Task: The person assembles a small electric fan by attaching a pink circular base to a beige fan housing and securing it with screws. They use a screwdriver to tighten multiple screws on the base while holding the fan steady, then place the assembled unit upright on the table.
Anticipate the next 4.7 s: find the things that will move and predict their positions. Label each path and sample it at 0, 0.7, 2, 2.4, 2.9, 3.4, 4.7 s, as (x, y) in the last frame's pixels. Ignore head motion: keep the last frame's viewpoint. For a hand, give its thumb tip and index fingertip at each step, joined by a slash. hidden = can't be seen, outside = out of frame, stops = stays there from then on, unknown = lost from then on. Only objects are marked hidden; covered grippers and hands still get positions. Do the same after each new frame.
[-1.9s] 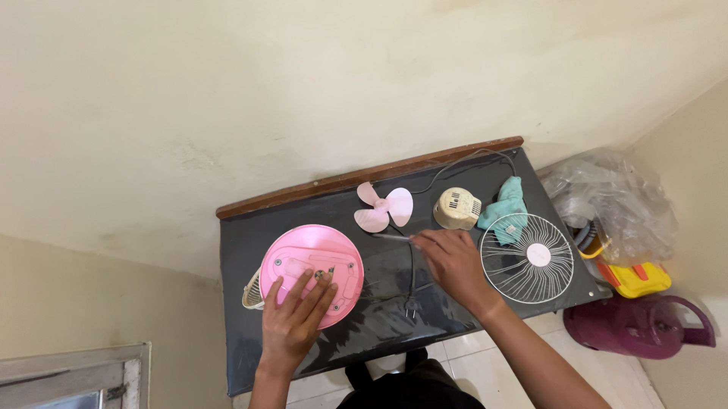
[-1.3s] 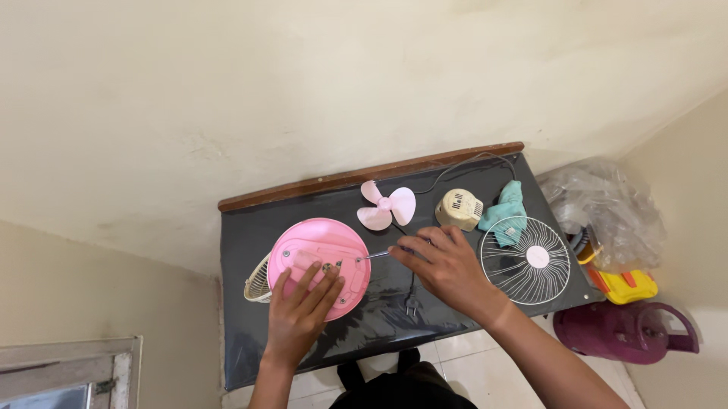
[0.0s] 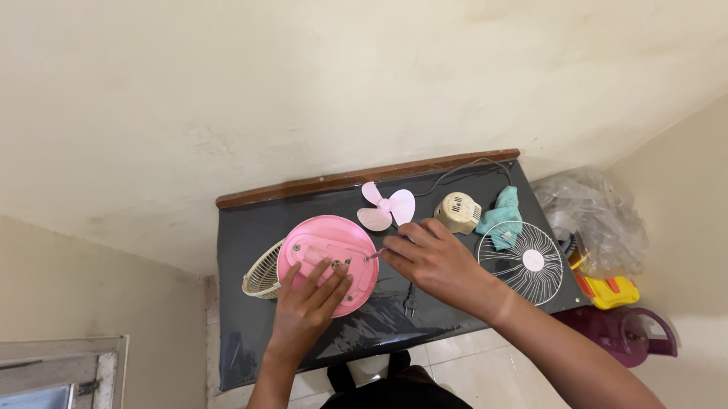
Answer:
blue-handled screwdriver: (383, 251) (377, 256) (376, 256) (375, 258) (359, 254) (354, 259) (368, 258)
left hand: (331, 295)/(348, 276) (335, 294)/(349, 277) (334, 294)/(349, 276) (328, 294)/(344, 276) (324, 288)/(333, 272) (319, 297)/(339, 271) (330, 294)/(345, 269)
right hand: (403, 267)/(388, 250) (398, 266)/(391, 257) (394, 259)/(386, 249) (383, 259)/(388, 253) (373, 256)/(351, 244) (367, 257)/(353, 251) (379, 254)/(381, 248)

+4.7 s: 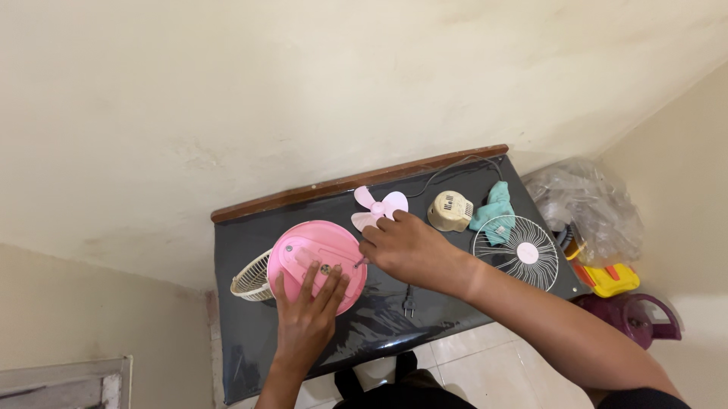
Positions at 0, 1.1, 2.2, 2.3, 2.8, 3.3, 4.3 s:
right hand: (374, 257)/(376, 251) (386, 261)/(383, 255) (385, 257)/(375, 247) (381, 262)/(374, 251) (368, 271)/(381, 259) (386, 265)/(380, 263) (371, 271)/(387, 263)

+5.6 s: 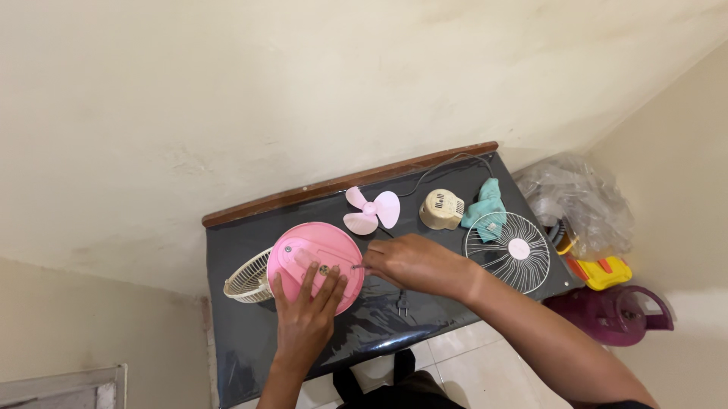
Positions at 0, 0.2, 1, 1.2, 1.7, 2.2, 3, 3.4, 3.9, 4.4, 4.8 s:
small beige fan with pink base: (307, 270) (309, 270) (309, 270) (308, 269) (309, 270) (309, 272) (316, 278) (317, 286) (317, 291) (318, 256) (320, 241)
blue-handled screwdriver: (364, 267) (365, 266) (393, 238) (410, 239) (424, 241) (428, 246) stops
left hand: (326, 300)/(343, 275) (328, 301)/(344, 275) (327, 301)/(343, 275) (328, 300)/(343, 275) (329, 301)/(343, 276) (329, 306)/(343, 280) (342, 338)/(313, 277) (318, 304)/(291, 271) (325, 311)/(306, 278) (334, 309)/(328, 274) (332, 313)/(330, 287)
right hand: (371, 276)/(371, 264) (376, 272)/(385, 266) (413, 267)/(398, 250) (420, 267)/(411, 248) (425, 267)/(425, 248) (380, 259)/(381, 240) (345, 272)/(335, 251) (346, 284)/(335, 260) (352, 299)/(343, 271) (362, 303)/(346, 278) (366, 301)/(350, 284)

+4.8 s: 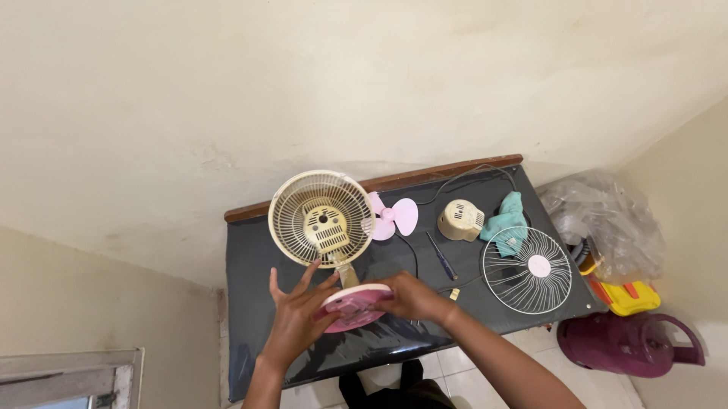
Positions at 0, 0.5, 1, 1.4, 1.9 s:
small beige fan with pink base: (334, 244) (349, 226) (358, 219) (360, 218) (367, 223)
left hand: (342, 317)/(341, 291) (338, 307)/(342, 291) (342, 291)/(349, 278) (338, 283)/(345, 275) (337, 290)/(344, 278)
right hand: (376, 308)/(361, 289) (375, 307)/(367, 283) (391, 290)/(373, 269) (391, 290)/(371, 267) (386, 292)/(369, 272)

